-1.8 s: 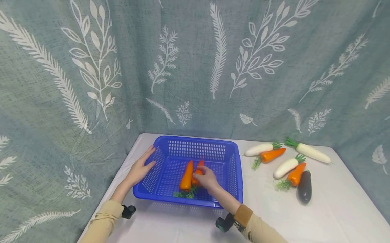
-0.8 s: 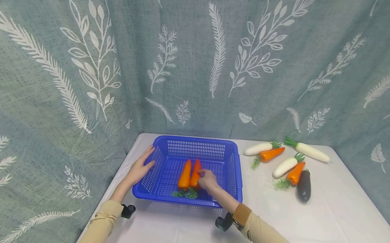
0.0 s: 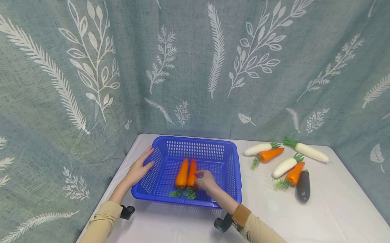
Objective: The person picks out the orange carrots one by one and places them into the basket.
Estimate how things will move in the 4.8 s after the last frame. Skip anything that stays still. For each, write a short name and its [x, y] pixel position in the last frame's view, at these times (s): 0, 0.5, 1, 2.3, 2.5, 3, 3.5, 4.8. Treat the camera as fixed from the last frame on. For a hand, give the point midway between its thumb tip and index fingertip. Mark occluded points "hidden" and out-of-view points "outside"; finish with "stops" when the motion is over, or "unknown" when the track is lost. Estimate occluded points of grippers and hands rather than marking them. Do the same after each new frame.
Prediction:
right hand: [188, 178] [188, 175] [187, 172] [187, 167] [188, 165] [194, 162] [206, 159] [250, 158]

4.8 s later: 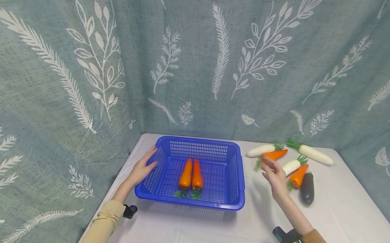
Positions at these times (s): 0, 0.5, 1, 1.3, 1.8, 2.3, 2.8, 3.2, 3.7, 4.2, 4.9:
dark purple eggplant: [307, 189] [307, 189] [310, 190] [312, 190] [316, 191] stops
right hand: [254, 159] [278, 167] [286, 173] [289, 174] [288, 175] [283, 172] stops

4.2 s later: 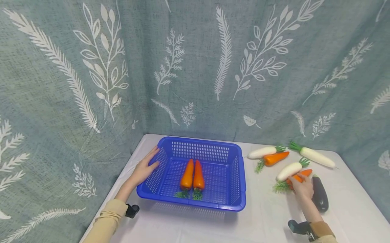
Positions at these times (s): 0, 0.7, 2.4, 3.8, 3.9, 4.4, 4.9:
orange carrot with green leaves: [299, 178] [300, 179] [300, 167] [279, 162] [276, 161] [267, 159] [257, 158]
right hand: [285, 175] [287, 174] [288, 164] [268, 159] [266, 159] [258, 157] [249, 156]

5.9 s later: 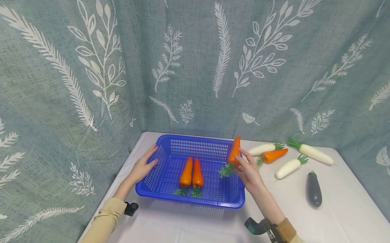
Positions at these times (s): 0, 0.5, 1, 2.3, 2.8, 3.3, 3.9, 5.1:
orange carrot with green leaves: [235, 152] [224, 154] [214, 159] [205, 172] [204, 173] [204, 174] stops
right hand: [229, 152] [217, 154] [207, 158] [196, 170] [199, 175] [200, 179] [194, 179] [196, 177]

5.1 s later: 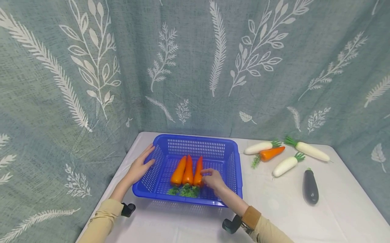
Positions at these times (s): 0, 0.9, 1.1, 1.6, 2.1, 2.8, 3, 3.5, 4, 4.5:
right hand: [194, 176] [194, 173] [194, 172] [195, 166] [203, 162] [232, 152] [238, 153] [254, 156] [260, 155] [257, 153]

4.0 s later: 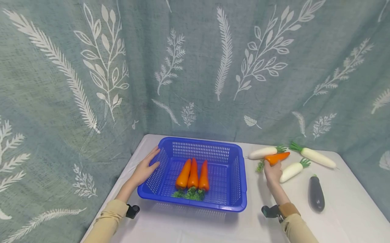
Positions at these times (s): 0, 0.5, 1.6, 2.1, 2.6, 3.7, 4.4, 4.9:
right hand: [264, 160] [262, 157] [261, 159] [260, 160] [260, 160] [261, 158] [263, 154] [260, 152]

